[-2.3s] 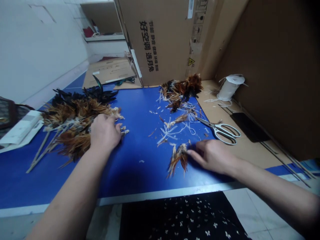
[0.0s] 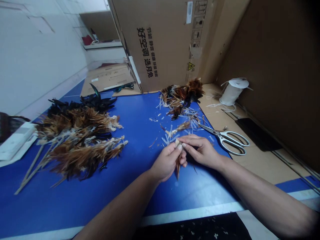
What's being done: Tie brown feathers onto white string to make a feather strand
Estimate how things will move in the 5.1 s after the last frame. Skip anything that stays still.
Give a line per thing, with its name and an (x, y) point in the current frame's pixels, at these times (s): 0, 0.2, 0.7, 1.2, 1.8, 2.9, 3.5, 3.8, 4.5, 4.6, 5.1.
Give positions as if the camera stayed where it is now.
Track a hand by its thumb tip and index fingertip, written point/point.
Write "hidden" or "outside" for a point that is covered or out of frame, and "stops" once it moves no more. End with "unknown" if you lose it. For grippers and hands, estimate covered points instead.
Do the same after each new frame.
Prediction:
small brown feather bundle: (178, 157) (179, 158) (178, 160) (177, 161) (180, 163) (175, 160) (177, 164) (178, 164) (169, 146) (169, 146) (164, 142)
left hand: (185, 145)/(185, 148) (186, 147)/(185, 151) (186, 148)/(185, 152) (187, 148)/(185, 153) (189, 151)/(190, 157) (183, 145)/(182, 152) (188, 153)/(188, 158) (188, 150)/(187, 159) (168, 135)/(171, 138) (168, 135)/(170, 137) (163, 131)/(166, 134)
right hand: (184, 145)/(176, 140) (186, 146)/(176, 138) (184, 151)/(174, 142) (186, 151)/(175, 142) (185, 147)/(185, 152) (185, 147)/(176, 141) (186, 151)/(181, 151) (186, 144)/(187, 150) (187, 152)/(192, 155) (187, 162)/(190, 163) (190, 137)/(188, 137)

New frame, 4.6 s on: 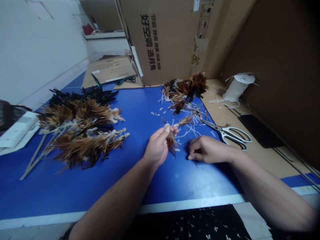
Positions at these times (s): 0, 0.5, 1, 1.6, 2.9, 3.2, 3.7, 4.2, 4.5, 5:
small brown feather bundle: (170, 139) (167, 134) (156, 127) (180, 144) (190, 147) (179, 139) (181, 145) (181, 149) (181, 155) (185, 159)
left hand: (171, 128)/(172, 130) (166, 124)/(168, 127) (159, 120)/(161, 122) (188, 140)/(180, 125) (190, 148)/(187, 151) (182, 136)/(178, 138) (183, 139)/(182, 141) (184, 144)/(188, 144) (185, 142)/(184, 143) (187, 144)/(181, 142)
right hand: (188, 155)/(192, 157) (192, 131)/(190, 131) (189, 127)/(188, 129) (188, 132)/(189, 135) (189, 140)/(191, 146) (187, 141)/(185, 144) (185, 140)/(186, 144) (185, 141)/(185, 145) (185, 142)/(184, 145) (192, 141)/(199, 146)

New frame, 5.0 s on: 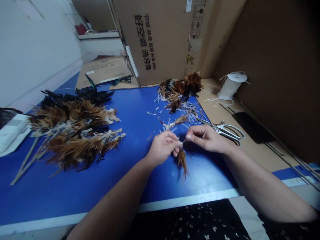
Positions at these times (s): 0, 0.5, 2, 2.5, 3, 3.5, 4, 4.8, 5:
small brown feather bundle: (181, 156) (181, 154) (177, 140) (175, 146) (172, 142) (174, 149) (176, 153) (170, 157) (171, 153)
left hand: (183, 142)/(177, 140) (183, 140)/(180, 141) (178, 137)/(177, 139) (178, 138)/(177, 139) (170, 134)/(168, 135) (177, 137)/(174, 138) (175, 132)/(174, 136) (173, 132)/(168, 138) (170, 129)/(168, 135)
right hand: (187, 138)/(194, 143) (184, 135)/(180, 128) (179, 137)/(178, 134) (182, 137)/(177, 135) (183, 138)/(180, 136) (185, 143)/(187, 143) (185, 141)/(186, 142) (180, 147)/(185, 151) (179, 143)/(182, 145)

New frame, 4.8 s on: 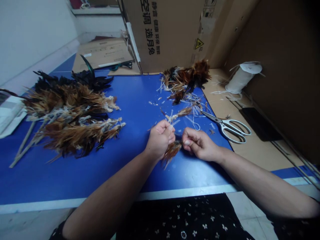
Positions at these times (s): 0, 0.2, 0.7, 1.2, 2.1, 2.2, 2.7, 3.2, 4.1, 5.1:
small brown feather bundle: (173, 150) (174, 146) (174, 143) (175, 145) (175, 140) (175, 139) (170, 136) (168, 135) (157, 115) (163, 117)
white-handled scissors: (224, 124) (224, 124) (224, 124) (224, 124) (224, 124) (224, 124) (224, 124) (223, 123) (187, 139) (187, 140)
short piece of white string: hidden hidden hidden hidden (184, 129) (184, 129) (185, 122) (196, 125) stops
left hand: (177, 124)/(171, 131) (174, 121)/(171, 128) (184, 130)/(183, 124) (187, 136)/(188, 132) (185, 131)/(181, 136) (185, 130)/(181, 135) (179, 126)/(175, 129) (176, 123)/(172, 125) (161, 112)/(156, 114) (169, 117)/(165, 118)
right hand: (184, 141)/(188, 145) (183, 136)/(185, 139) (180, 135)/(183, 139) (186, 131)/(185, 134) (188, 129)/(187, 131) (189, 128)/(187, 129) (193, 122)/(192, 121) (233, 132)/(234, 131) (183, 152)/(188, 152) (181, 146)/(188, 151)

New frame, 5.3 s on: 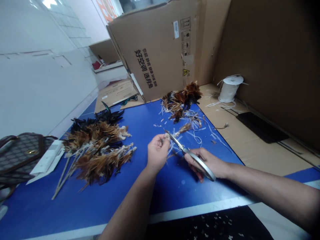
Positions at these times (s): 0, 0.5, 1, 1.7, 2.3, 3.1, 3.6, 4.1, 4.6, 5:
small brown feather bundle: (166, 138) (167, 139) (164, 139) (172, 144) (171, 146) (165, 141) (125, 136) hidden hidden hidden
slim brown feather bundle: (185, 128) (185, 128) (185, 128) (185, 128) (185, 128) (185, 128) (185, 128) (185, 128) (181, 129) (181, 136)
white-handled scissors: (189, 153) (193, 152) (209, 144) (197, 157) (200, 160) (205, 149) (228, 133) stops
left hand: (172, 137)/(169, 138) (171, 137)/(168, 136) (168, 136)/(166, 133) (181, 147)/(178, 136) (172, 139)/(176, 141) (169, 137)/(170, 138) (130, 135)/(131, 134) (136, 145)/(137, 140) (171, 139)/(175, 141) (184, 135)/(185, 136)
right hand: (183, 160)/(192, 165) (187, 157)/(198, 160) (206, 149)/(215, 152) (199, 167)/(214, 167) (203, 166)/(208, 169) (204, 156)/(215, 157) (230, 137)/(242, 138) unknown

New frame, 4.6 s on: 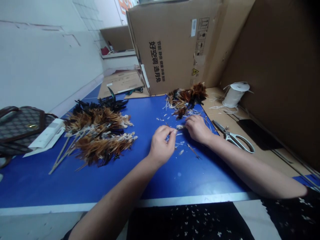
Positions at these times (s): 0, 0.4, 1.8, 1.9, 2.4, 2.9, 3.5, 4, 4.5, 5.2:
slim brown feather bundle: (183, 126) (186, 131) (178, 134) (178, 134) (175, 132) (174, 131) (169, 129) (166, 126) (168, 128) (169, 135)
white-handled scissors: (230, 135) (230, 135) (230, 135) (230, 135) (230, 135) (230, 135) (228, 136) (217, 137) (193, 138) (222, 128)
left hand: (175, 132)/(178, 134) (187, 131)/(187, 132) (180, 132)/(180, 135) (180, 132)/(180, 135) (176, 132)/(176, 132) (179, 131)/(177, 134) (175, 128)/(174, 132) (170, 127)/(170, 128) (172, 128)/(173, 130) (171, 127)/(172, 126)
right hand: (187, 125)/(186, 128) (189, 131)/(188, 133) (205, 125)/(203, 131) (209, 123)/(207, 128) (204, 125)/(202, 133) (205, 121)/(206, 126) (231, 141)/(240, 146) (216, 151)/(225, 144) (193, 147)/(202, 139) (221, 133)/(231, 136)

